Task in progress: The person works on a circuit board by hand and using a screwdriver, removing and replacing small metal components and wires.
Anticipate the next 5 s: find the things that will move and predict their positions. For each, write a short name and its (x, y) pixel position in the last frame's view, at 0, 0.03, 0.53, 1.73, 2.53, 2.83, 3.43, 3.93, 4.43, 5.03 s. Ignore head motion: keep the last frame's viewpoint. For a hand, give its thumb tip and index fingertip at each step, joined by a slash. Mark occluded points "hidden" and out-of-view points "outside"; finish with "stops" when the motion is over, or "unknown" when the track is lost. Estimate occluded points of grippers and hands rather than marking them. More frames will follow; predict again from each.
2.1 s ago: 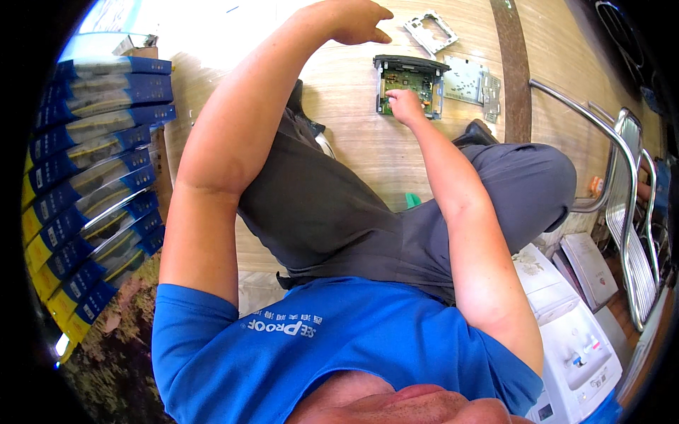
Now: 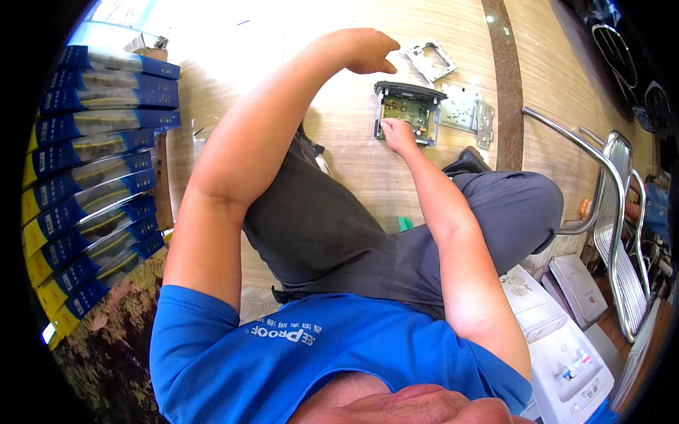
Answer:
left hand: (392, 70)/(394, 46) (392, 70)/(394, 46) (392, 70)/(394, 46) (396, 72)/(398, 48) (394, 72)/(397, 46) (395, 72)/(397, 47) (394, 73)/(397, 49) (394, 72)/(396, 49) (395, 72)/(396, 50) (396, 73)/(387, 60)

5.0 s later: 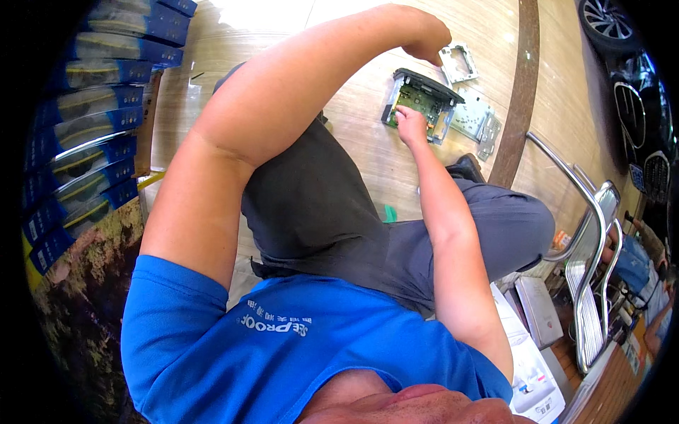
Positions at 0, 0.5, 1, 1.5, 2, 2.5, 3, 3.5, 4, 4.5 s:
left hand: (433, 66)/(427, 51) (429, 59)/(433, 39) (430, 61)/(434, 39) (429, 61)/(433, 40) (429, 61)/(431, 43) (429, 61)/(431, 43) (430, 61)/(431, 42) (429, 61)/(429, 44) (430, 62)/(431, 43) (426, 57)/(428, 38)

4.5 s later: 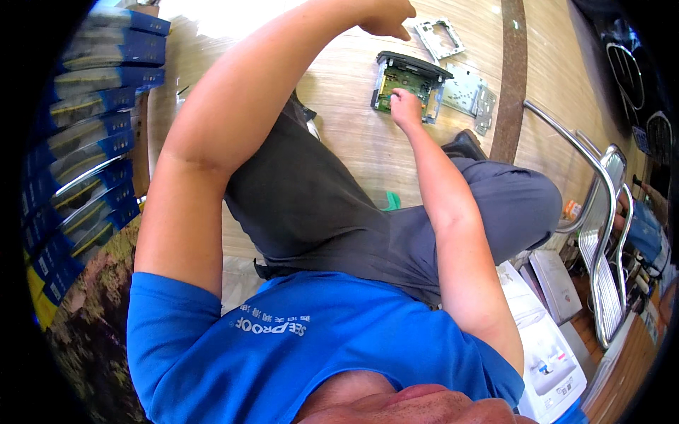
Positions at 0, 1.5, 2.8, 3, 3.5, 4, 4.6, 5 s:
small green-handled screwdriver: (395, 95) (410, 94) (488, 82) (479, 79) (459, 94) (461, 80) stops
left hand: (401, 36)/(401, 16) (399, 42)/(408, 21) (426, 72)/(427, 74) (424, 74)/(427, 72) (425, 74)/(435, 75) (427, 85)/(444, 72) (452, 92)/(477, 68) (455, 95)/(482, 73)
right hand: (392, 95)/(393, 90) (410, 94)/(409, 89) (487, 93)/(484, 76) (481, 86)/(480, 72) (462, 107)/(460, 92) (462, 91)/(464, 93) (462, 86)/(461, 93) (458, 90)/(459, 94)

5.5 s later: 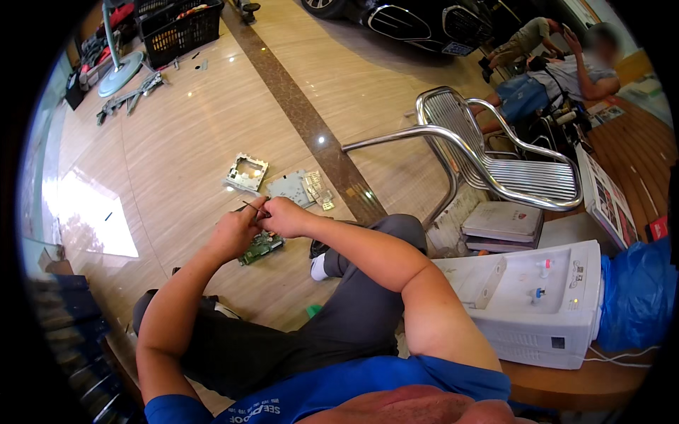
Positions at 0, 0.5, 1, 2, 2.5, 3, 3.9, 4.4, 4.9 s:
small green-handled screwdriver: (256, 209) (257, 203) (261, 197) (250, 199) (258, 219) (278, 197) (284, 199) (279, 196) hidden
left hand: (259, 229)/(262, 198) (256, 227)/(260, 194) (251, 227)/(257, 204) (114, 292)/(106, 187) unknown
right hand: (259, 225)/(263, 225) (255, 219)/(261, 221) (260, 214)/(264, 215) (255, 218)/(259, 217) (257, 221)/(261, 221) (271, 214)/(275, 217) (274, 212)/(277, 213) (272, 212)/(276, 214) (262, 210)/(266, 209)

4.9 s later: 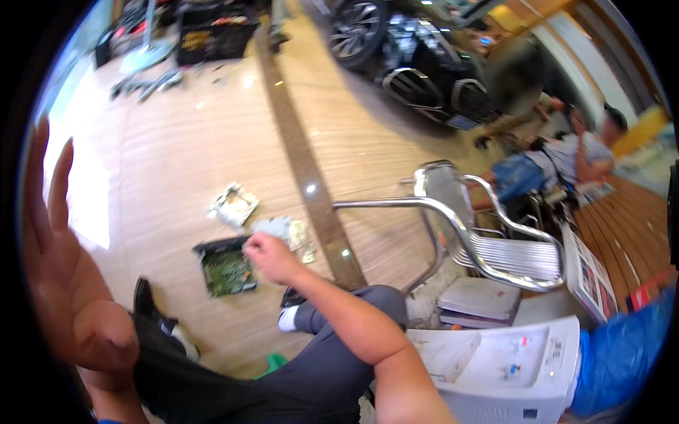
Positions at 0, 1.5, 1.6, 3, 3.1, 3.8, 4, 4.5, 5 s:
small green-handled screwdriver: hidden (216, 259) (217, 259) (223, 270) (222, 271) (220, 256) stops
left hand: (136, 333)/(40, 190) (212, 257)/(217, 267) (213, 257)/(218, 266) (219, 269)/(216, 274) (218, 268)/(216, 273) (199, 245)/(202, 254) (198, 244)/(201, 252) (200, 245)/(203, 252) (202, 247)/(204, 254)
right hand: (246, 250)/(249, 250) (224, 262)/(227, 257) (226, 262)/(229, 258) (229, 275)/(233, 266) (229, 275)/(234, 266) (233, 266)/(231, 255) (233, 266)/(231, 255) stops

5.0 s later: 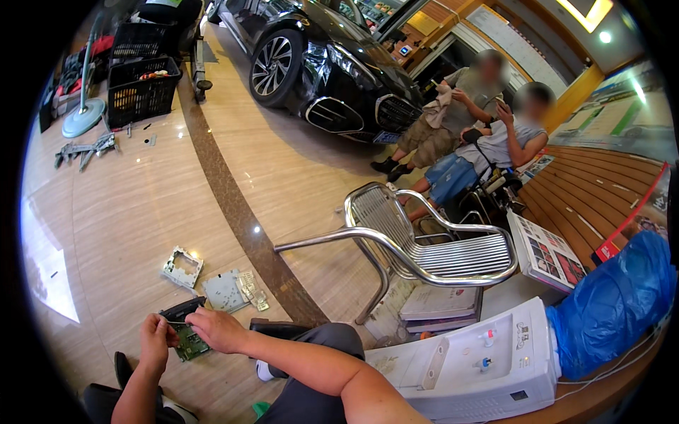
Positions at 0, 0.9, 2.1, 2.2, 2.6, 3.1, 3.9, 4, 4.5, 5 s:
small green-handled screwdriver: (181, 323) (186, 325) (194, 321) (193, 319) (189, 317) (193, 315) (189, 315) (189, 314) (192, 315) (196, 312)
left hand: (161, 317)/(165, 323) (166, 321)/(168, 325) (173, 317)/(174, 316) (172, 317)/(173, 316) (172, 319)/(175, 318) (166, 315)/(170, 313) (163, 315)/(167, 310) (163, 314)/(167, 310) (169, 316)/(174, 313) (170, 317)/(174, 314)
right hand: (196, 329)/(191, 321) (198, 330)/(192, 323) (202, 327)/(194, 317) (203, 326)/(195, 316) (204, 321)/(194, 313) (204, 321)/(197, 310) (205, 319)/(197, 309) (204, 319)/(197, 309) (206, 319)/(199, 310) (203, 315)/(200, 306)

